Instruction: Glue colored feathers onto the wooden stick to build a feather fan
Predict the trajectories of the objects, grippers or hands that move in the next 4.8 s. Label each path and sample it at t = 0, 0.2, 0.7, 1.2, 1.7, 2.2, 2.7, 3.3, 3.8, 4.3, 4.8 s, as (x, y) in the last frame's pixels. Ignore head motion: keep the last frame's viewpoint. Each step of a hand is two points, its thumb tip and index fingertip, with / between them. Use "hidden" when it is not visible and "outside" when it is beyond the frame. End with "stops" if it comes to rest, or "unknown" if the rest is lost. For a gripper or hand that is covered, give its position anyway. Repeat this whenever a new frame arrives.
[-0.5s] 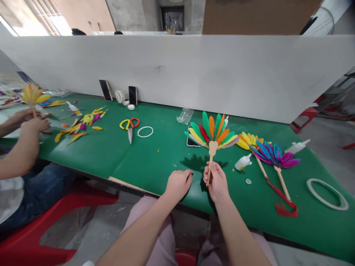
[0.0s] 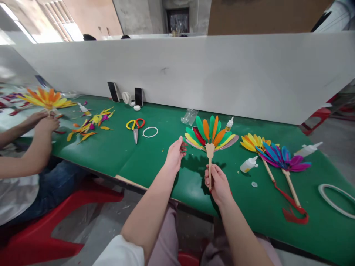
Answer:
green, orange and yellow feather fan with wooden handle: (210, 146) (208, 146) (209, 146) (209, 146) (209, 146) (212, 150) (203, 168) stops
left hand: (182, 137)/(185, 142) (183, 137)/(185, 142) (183, 139)/(184, 144) (182, 139)/(184, 145) (180, 141)/(187, 144) (172, 150)/(178, 146) (197, 186)/(200, 187) (204, 182)/(204, 178) (203, 183)/(205, 176) (202, 183)/(204, 175) (190, 173)/(192, 168)

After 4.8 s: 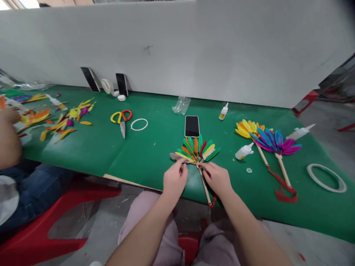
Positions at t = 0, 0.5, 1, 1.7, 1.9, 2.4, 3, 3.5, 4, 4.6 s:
left hand: (185, 166)/(187, 160) (178, 155)/(172, 149) stops

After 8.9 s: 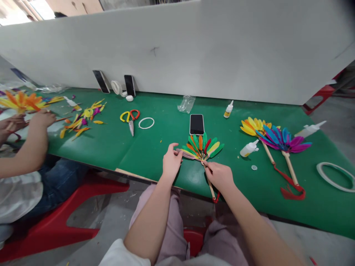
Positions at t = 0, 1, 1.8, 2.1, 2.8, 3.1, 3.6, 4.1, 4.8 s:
green, orange and yellow feather fan with wooden handle: (202, 156) (202, 156) (202, 157) (202, 158) (210, 128) (225, 119) (221, 123) (216, 125) (225, 123)
left hand: (182, 151)/(179, 145) (182, 151)/(178, 145) (181, 152)/(178, 145) (178, 150)/(174, 144) (175, 154)/(171, 146) (179, 154)/(176, 146) (184, 153)/(183, 145) (185, 154)/(185, 148) (186, 154)/(187, 148)
right hand: (207, 166)/(204, 165) (209, 166)/(204, 161) (207, 168)/(213, 171) (206, 173)/(211, 176) (222, 149)/(221, 151) (227, 141)/(223, 144) (224, 143)/(216, 147) (220, 144)/(213, 149) (226, 143)/(218, 147)

